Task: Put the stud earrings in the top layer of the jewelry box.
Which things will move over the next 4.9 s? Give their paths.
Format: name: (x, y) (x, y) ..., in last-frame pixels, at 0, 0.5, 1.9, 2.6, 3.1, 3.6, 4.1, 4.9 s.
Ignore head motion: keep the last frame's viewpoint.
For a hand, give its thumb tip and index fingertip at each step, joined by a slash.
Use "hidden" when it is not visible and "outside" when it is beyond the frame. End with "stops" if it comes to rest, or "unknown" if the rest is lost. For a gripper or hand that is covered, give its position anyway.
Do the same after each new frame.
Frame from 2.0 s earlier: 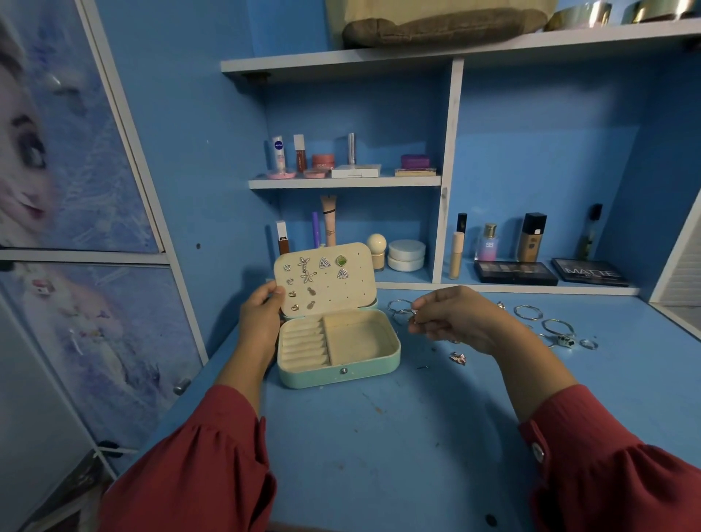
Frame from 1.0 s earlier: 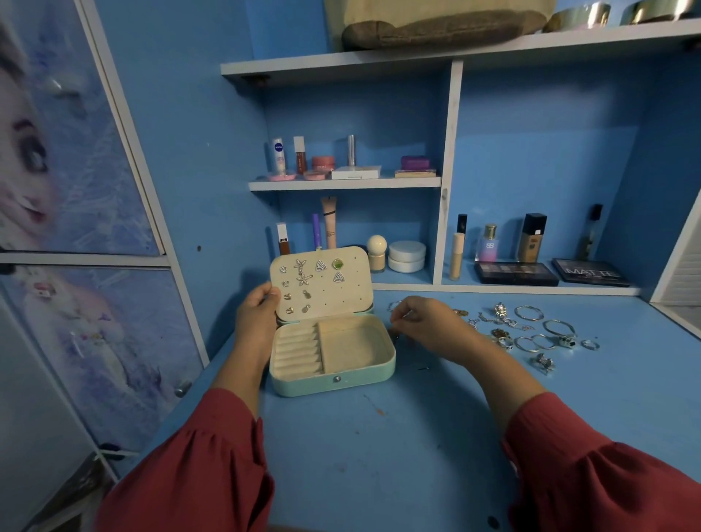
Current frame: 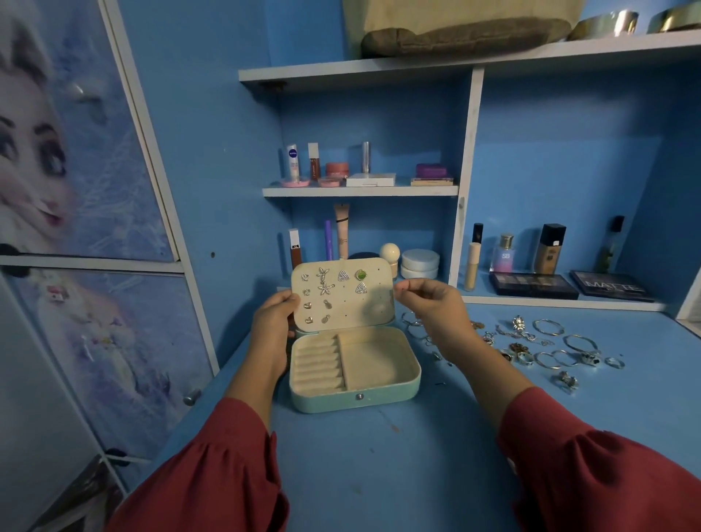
mint green jewelry box: (350, 344) (351, 342) (352, 346) (353, 354) (358, 356) (338, 350) (337, 349) (367, 363)
gold anchor-shaped stud earring: (396, 289) (380, 277) (391, 289) hidden hidden hidden hidden hidden
left hand: (296, 300)/(303, 293) (296, 300)/(303, 292) (295, 307)/(306, 302) (293, 314)/(311, 312) (350, 295)/(356, 294) (439, 378)/(436, 381) (445, 361)/(432, 372) (397, 317)/(406, 310)
right hand: (399, 292)/(395, 290) (378, 275)/(396, 267) (400, 278)/(395, 284) (404, 327)/(409, 326) (407, 339)/(411, 324) (409, 330)/(417, 330) (408, 336)/(407, 333) (406, 338)/(418, 323)

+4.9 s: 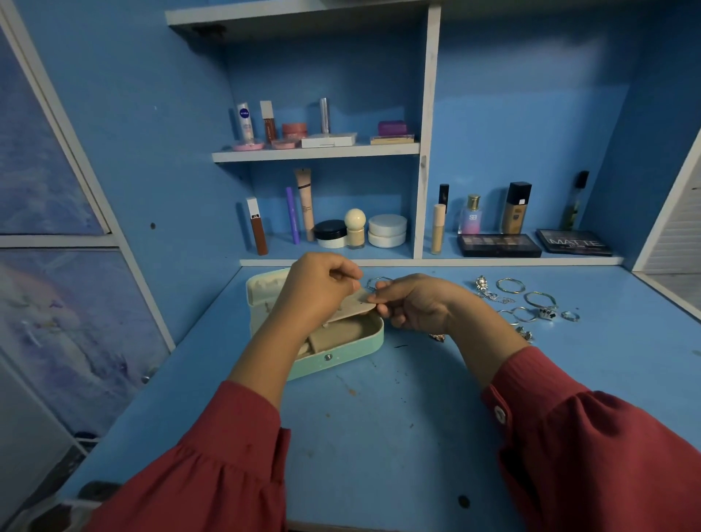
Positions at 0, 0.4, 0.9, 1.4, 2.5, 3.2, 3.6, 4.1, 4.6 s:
left hand: (356, 283)/(363, 275) (357, 291)/(360, 284) (358, 296)/(366, 286) (361, 299)/(366, 291) (362, 293)/(365, 284) (358, 282)/(364, 273) (360, 287)/(364, 280) stops

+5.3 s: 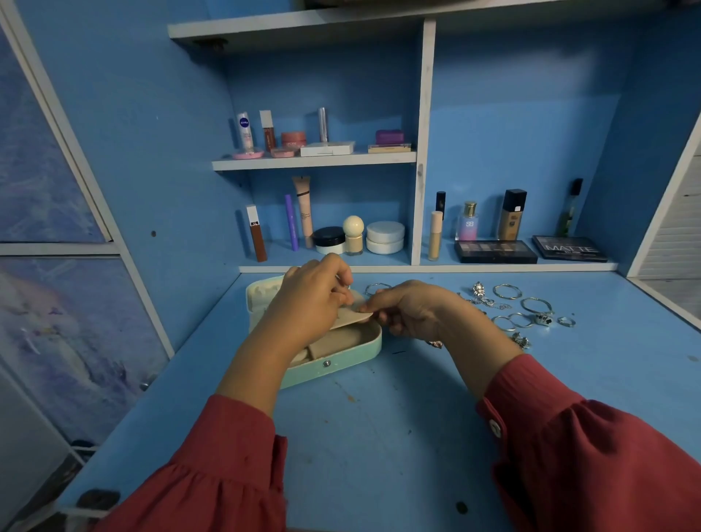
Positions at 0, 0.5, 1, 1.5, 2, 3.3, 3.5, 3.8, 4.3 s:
mint green jewelry box: (325, 338) (317, 331) (313, 327) (310, 319) stops
gold anchor-shaped stud earring: (435, 344) (435, 344) (435, 344) (435, 344) (435, 344) (435, 344) (436, 342) (436, 341) (397, 290)
left hand: (338, 290)/(350, 285) (293, 277)/(306, 275) (231, 248)/(252, 277) (227, 258)/(243, 278) (244, 265)/(248, 283) (253, 274)/(252, 275) stops
right hand: (359, 315)/(371, 307) (362, 317)/(374, 309) (367, 259)/(358, 260) (359, 303)/(357, 302) (366, 312)/(366, 313) (411, 327)/(408, 324) (428, 337)/(433, 331) (428, 336)/(435, 328) (397, 282)/(396, 282)

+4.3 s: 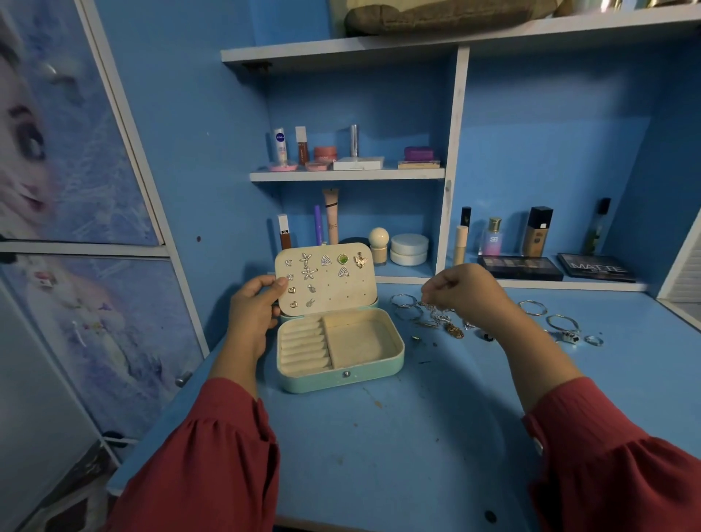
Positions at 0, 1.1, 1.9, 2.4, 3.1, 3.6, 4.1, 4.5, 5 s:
gold anchor-shaped stud earring: (424, 302) (399, 296) (365, 292) (362, 289) (367, 291) hidden hidden hidden hidden
left hand: (285, 281)/(284, 280) (286, 282)/(287, 280) (286, 282)/(288, 281) (285, 282)/(287, 280) (285, 286)/(290, 285) (279, 309)/(287, 292) (334, 262)/(343, 269) (409, 359)/(411, 359) (408, 365)/(408, 364)
right hand: (424, 294)/(423, 293) (398, 286)/(398, 290) (372, 281)/(365, 289) (363, 278)/(369, 280) (381, 275)/(374, 280) (387, 289)/(379, 292) (386, 309)/(378, 306) (388, 309)/(376, 307) (384, 305)/(375, 303)

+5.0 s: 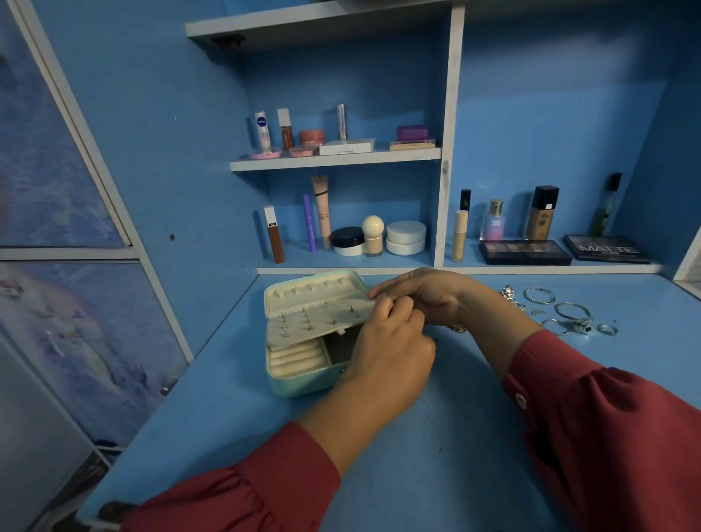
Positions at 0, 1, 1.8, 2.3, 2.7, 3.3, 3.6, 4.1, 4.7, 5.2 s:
mint green jewelry box: (318, 333) (316, 334) (342, 335) stops
left hand: (407, 364)/(406, 363) (413, 354)/(414, 340) (371, 289)/(372, 280) (365, 298)/(370, 289) (368, 295)/(376, 297) (355, 293)/(367, 286) (361, 296)/(368, 291) (358, 298)/(368, 286) stops

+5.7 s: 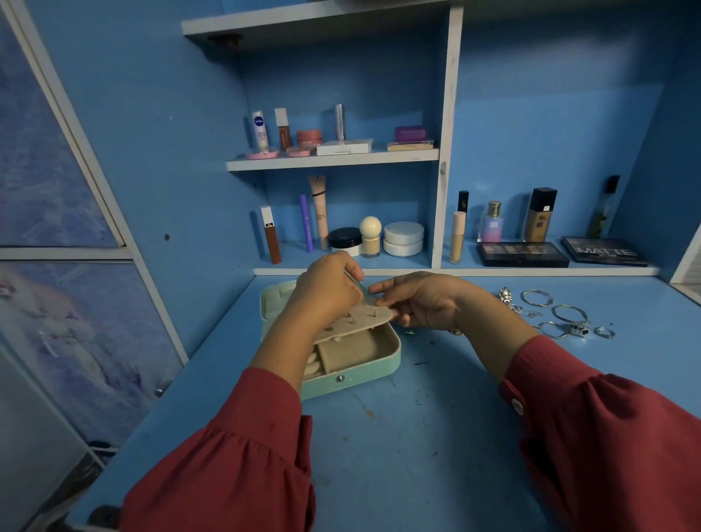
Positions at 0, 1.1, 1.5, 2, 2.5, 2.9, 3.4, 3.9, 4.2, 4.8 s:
mint green jewelry box: (337, 337) (338, 337) (338, 338) (338, 338) (327, 336) (327, 331) (325, 325) stops
left hand: (355, 296)/(363, 280) (361, 286)/(367, 279) (363, 283)/(369, 276) (363, 285)/(370, 280) (271, 298)/(289, 295) (257, 322)/(271, 302) (268, 308)/(272, 304) (273, 303)/(280, 295) stops
right hand: (378, 306)/(371, 293) (378, 306)/(370, 291) (377, 306)/(368, 291) (377, 307)/(365, 293) (375, 299)/(366, 298) (367, 285)/(360, 285) (377, 276)/(375, 282) (413, 318)/(411, 321) (402, 326)/(410, 331) (405, 335)/(406, 337)

